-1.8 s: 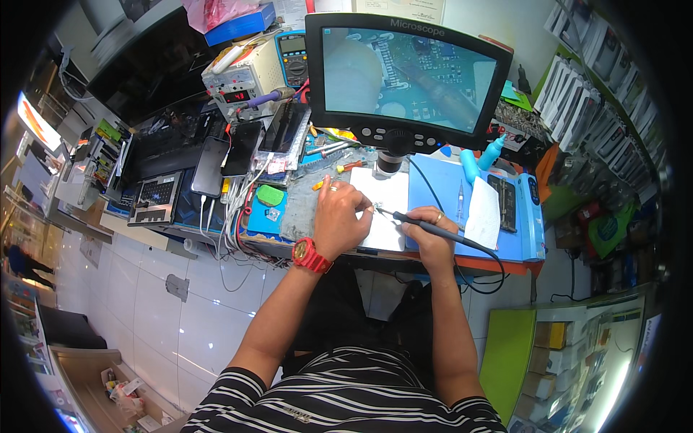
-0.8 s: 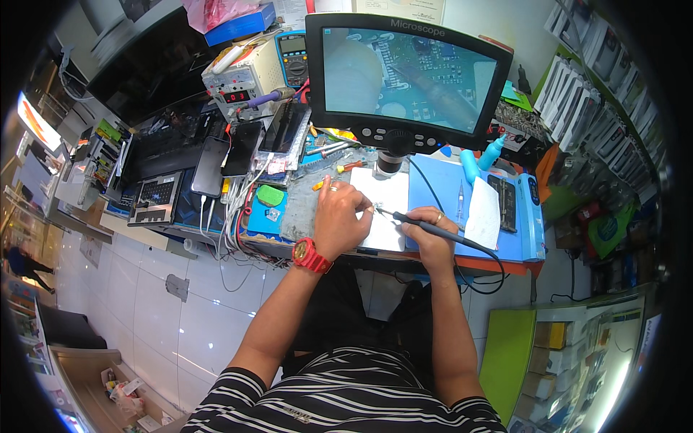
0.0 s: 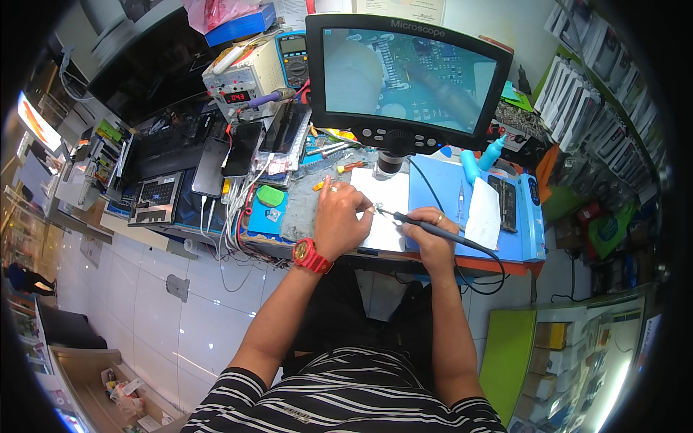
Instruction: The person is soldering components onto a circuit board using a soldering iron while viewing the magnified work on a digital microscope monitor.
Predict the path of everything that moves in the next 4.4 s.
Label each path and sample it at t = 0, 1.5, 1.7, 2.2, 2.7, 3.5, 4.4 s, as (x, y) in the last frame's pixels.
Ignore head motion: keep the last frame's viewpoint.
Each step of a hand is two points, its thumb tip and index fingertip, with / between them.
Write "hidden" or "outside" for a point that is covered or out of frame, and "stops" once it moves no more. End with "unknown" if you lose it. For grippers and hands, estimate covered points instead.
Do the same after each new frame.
right hand: (406, 228)/(409, 221) (411, 213)/(417, 215) stops

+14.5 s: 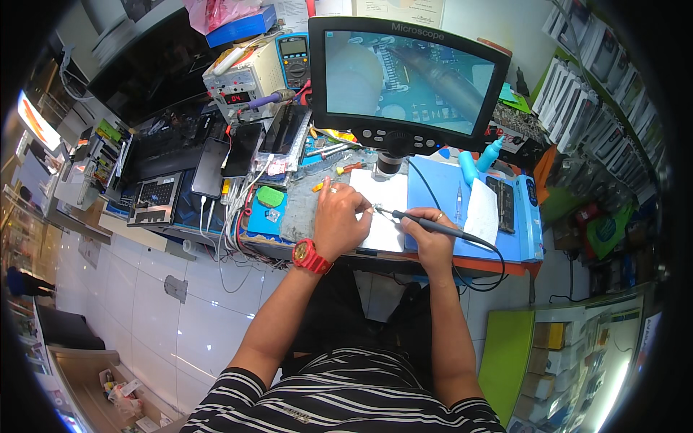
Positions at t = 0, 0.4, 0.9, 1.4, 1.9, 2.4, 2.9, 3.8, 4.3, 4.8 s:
black soldering iron: (430, 225) (430, 225) (429, 225) (444, 228) (447, 256) (363, 272) (370, 272) (376, 259) stops

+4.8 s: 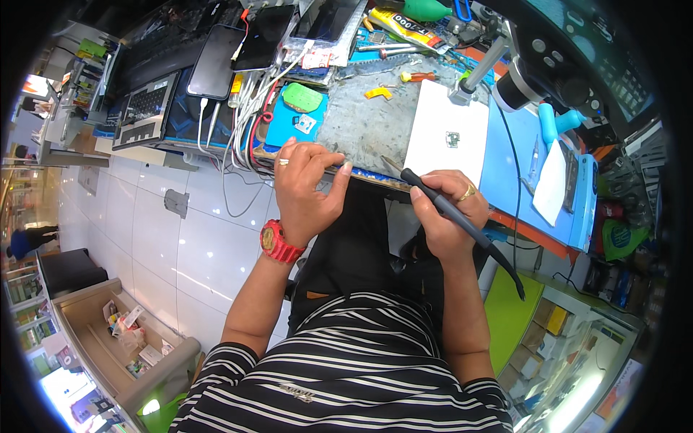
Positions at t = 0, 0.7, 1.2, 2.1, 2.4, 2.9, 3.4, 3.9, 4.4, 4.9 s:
black soldering iron: (444, 206) (521, 173) (510, 169) stops
left hand: (344, 168)/(339, 158) (432, 140)/(430, 134) stops
right hand: (415, 191)/(426, 185) (499, 149)/(499, 157) (483, 145)/(484, 156) stops

